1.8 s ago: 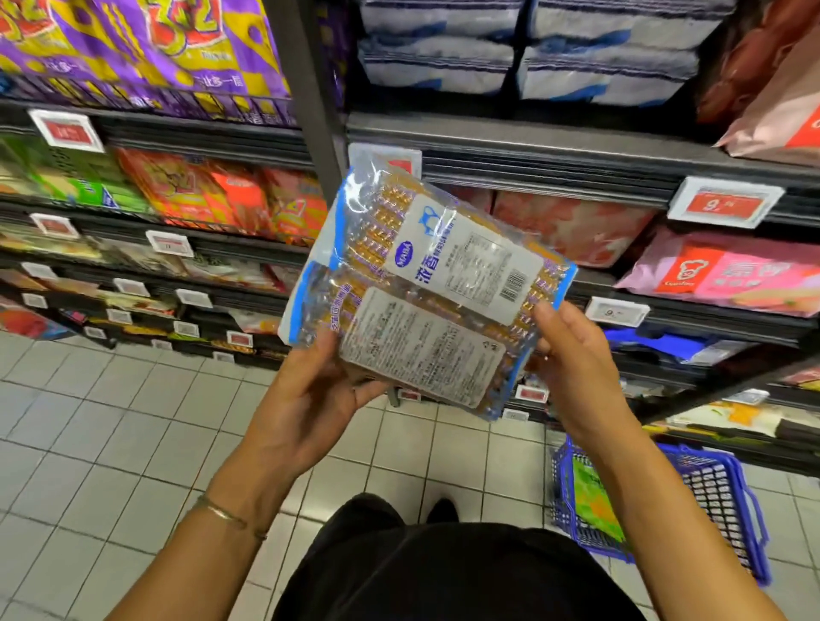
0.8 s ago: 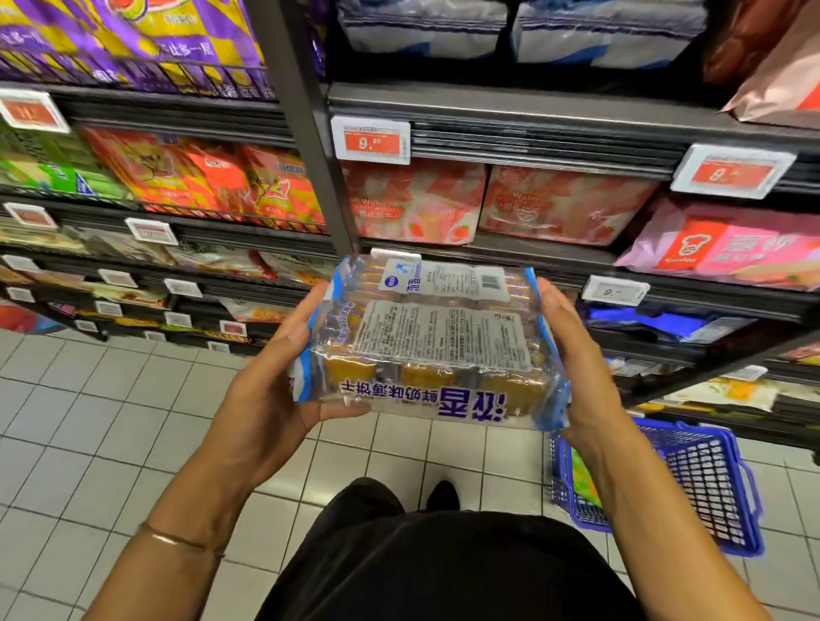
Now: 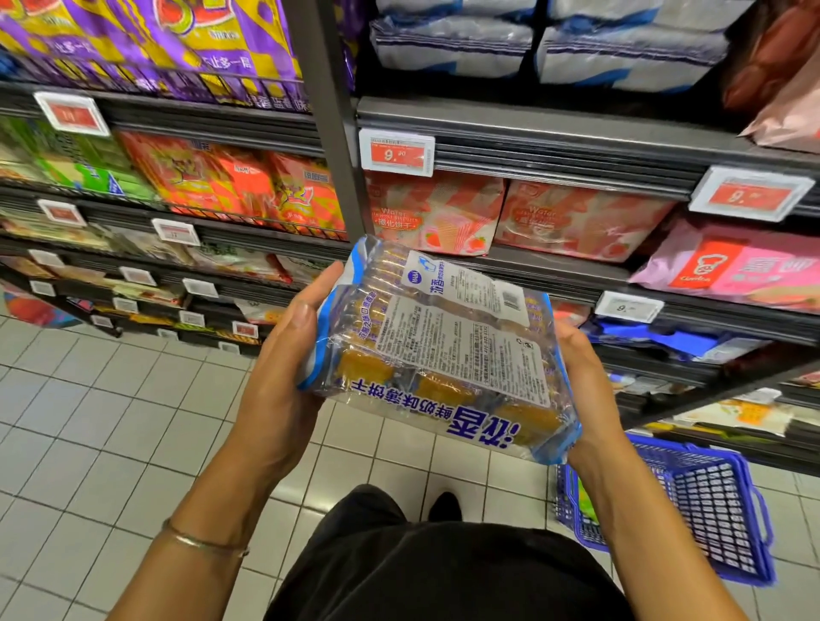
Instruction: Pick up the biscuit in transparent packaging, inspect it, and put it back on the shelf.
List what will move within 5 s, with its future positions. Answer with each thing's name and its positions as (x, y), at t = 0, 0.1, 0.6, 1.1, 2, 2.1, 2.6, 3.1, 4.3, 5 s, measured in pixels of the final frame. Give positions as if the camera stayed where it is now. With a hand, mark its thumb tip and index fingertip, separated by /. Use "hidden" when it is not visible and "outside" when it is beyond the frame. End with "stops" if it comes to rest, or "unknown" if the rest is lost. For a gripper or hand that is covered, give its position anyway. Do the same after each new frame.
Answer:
transparent biscuit pack with blue trim: (442, 348) (443, 349) (447, 353) (461, 351) (452, 342) (451, 340) (452, 328) (455, 320) (381, 325) (421, 311)
left hand: (330, 302)/(353, 269) (323, 303)/(352, 269) (318, 314)/(349, 274) (327, 332)/(360, 276) (324, 320)/(355, 272) (326, 321)/(358, 269) (327, 334)/(345, 264) (363, 316)/(366, 263) (251, 253)/(322, 269) (309, 209)/(348, 246)
right hand: (541, 322)/(529, 324) (541, 326)/(532, 329) (548, 332)/(547, 328) (554, 333)/(550, 349) (565, 331)/(560, 346) (563, 328)/(556, 342) (562, 322)/(551, 325) (579, 308)/(530, 306) (515, 358)/(491, 390) (510, 364)/(485, 324)

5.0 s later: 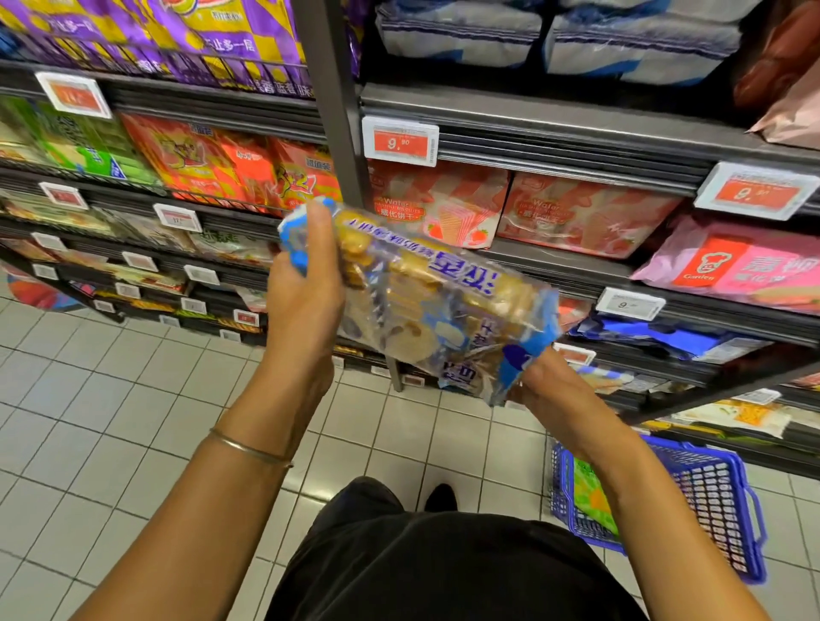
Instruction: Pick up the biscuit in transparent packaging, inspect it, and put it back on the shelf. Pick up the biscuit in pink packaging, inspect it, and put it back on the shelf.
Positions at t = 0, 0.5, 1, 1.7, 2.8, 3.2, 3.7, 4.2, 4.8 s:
transparent biscuit pack with blue trim: (420, 301) (505, 236) (432, 246) (522, 62) (488, 6) (508, 12) (520, 13) (512, 4) (512, 4)
left hand: (310, 195)/(349, 235) (476, 353)/(439, 276) (369, 168)/(404, 186) outside/(424, 51) (443, 4)/outside (458, 23)/(402, 16) outside outside/(377, 4) (618, 165)/(619, 140)
right hand: (508, 356)/(484, 316) (601, 283)/(501, 271) (574, 250)/(517, 249) (599, 93)/(590, 61) (558, 13)/(565, 2) (581, 24)/(586, 10) (623, 48)/(617, 20) (641, 59)/(645, 35) outside/(799, 225)

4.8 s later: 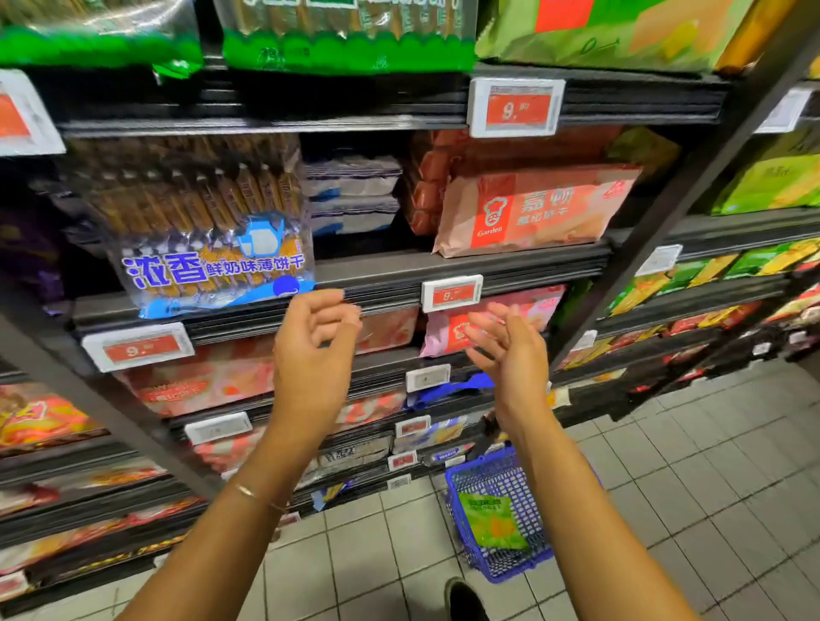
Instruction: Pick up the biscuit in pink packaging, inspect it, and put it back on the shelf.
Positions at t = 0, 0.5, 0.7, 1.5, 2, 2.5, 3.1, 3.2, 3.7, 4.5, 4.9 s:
pink Garden wafer biscuit pack: (536, 209) (553, 208) (564, 208) (531, 345) (531, 368) (531, 365) (543, 375) (541, 376) (550, 345) (513, 404) (512, 410)
left hand: (353, 316)/(345, 299) (505, 184)/(466, 205) (524, 176)/(487, 210) (433, 345)/(452, 356) (493, 418)/(452, 391) (530, 426)/(463, 388) (531, 440)/(464, 400) (536, 442)/(467, 400) (550, 410)/(455, 366) (619, 412)/(535, 380) (615, 406)/(479, 387)
right hand: (509, 313)/(485, 309) (651, 230)/(619, 227) (651, 230)/(622, 223) (620, 298)/(560, 300) (625, 311)/(571, 317) (601, 323)/(565, 316) (614, 324)/(576, 326) (604, 324)/(568, 326) (614, 298)/(586, 302) (567, 367)/(525, 374) (588, 365)/(541, 368)

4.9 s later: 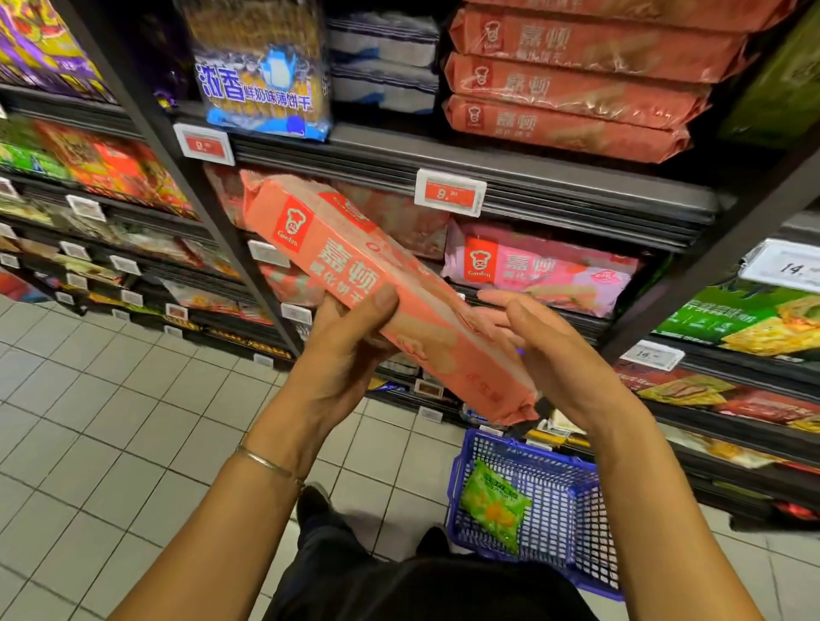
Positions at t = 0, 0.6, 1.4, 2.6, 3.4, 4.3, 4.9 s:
pink Garden wafer biscuit pack: (391, 297) (438, 288) (404, 329) (432, 334) (437, 342) (457, 341) (419, 318)
left hand: (416, 295)/(394, 274) (423, 303)/(401, 277) (407, 306)/(377, 285) (447, 353)/(390, 268) (459, 352)/(386, 248) (420, 324)/(418, 299) (398, 315)/(375, 281)
right hand: (501, 297)/(477, 294) (491, 348)/(456, 321) (443, 373)/(424, 328) (434, 403)/(433, 303) (429, 400)/(431, 325) (514, 392)/(445, 351) (448, 350)/(423, 325)

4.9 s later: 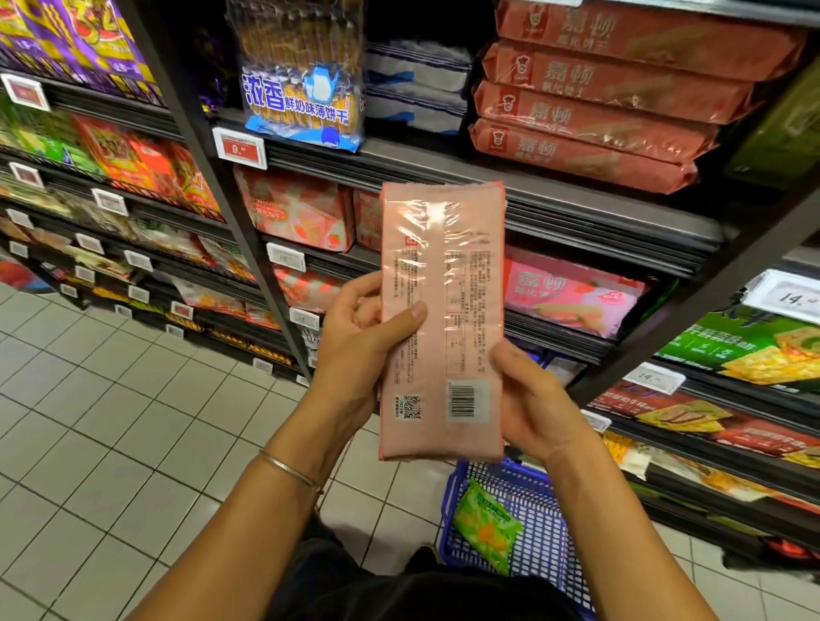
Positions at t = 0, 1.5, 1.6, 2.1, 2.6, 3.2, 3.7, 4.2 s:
pink Garden wafer biscuit pack: (442, 320) (445, 319) (439, 309) (419, 296) (452, 331) (418, 292) (518, 294) (591, 127)
left hand: (422, 316)/(400, 284) (422, 314)/(403, 289) (419, 309)/(397, 284) (421, 296)/(387, 277) (385, 262)/(389, 269) (374, 267)/(349, 264) (411, 286)/(407, 264) (456, 117)/(458, 107)
right hand: (472, 350)/(445, 328) (474, 351)/(472, 312) (470, 349)/(485, 300) (404, 393)/(480, 279) (528, 313)/(455, 315) (523, 318)/(471, 345) (565, 364)/(560, 331) (667, 185)/(716, 163)

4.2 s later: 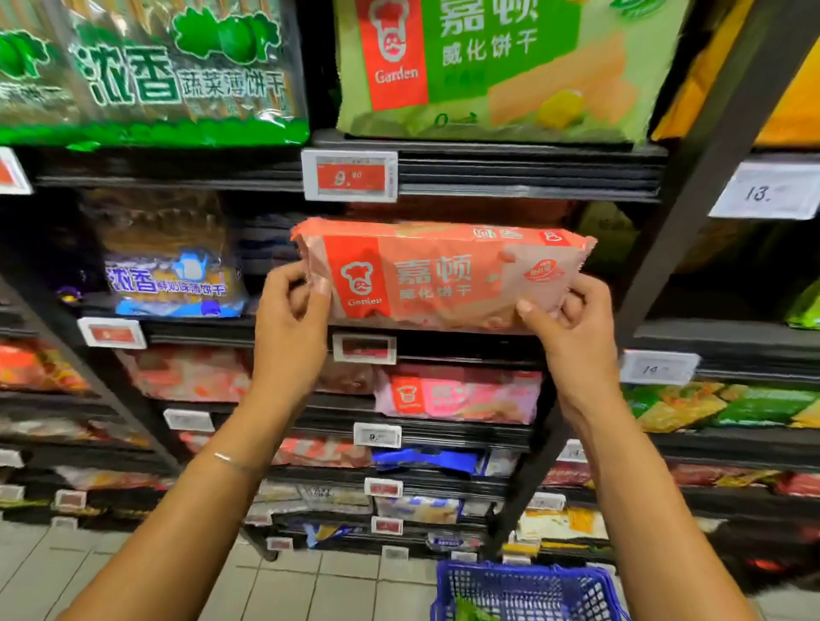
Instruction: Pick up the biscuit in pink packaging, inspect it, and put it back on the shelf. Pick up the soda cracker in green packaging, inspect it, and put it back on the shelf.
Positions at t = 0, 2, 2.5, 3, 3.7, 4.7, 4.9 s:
green Pacific soda cracker pack: (609, 230) hidden hidden (650, 256) (690, 286) (719, 478) (725, 526)

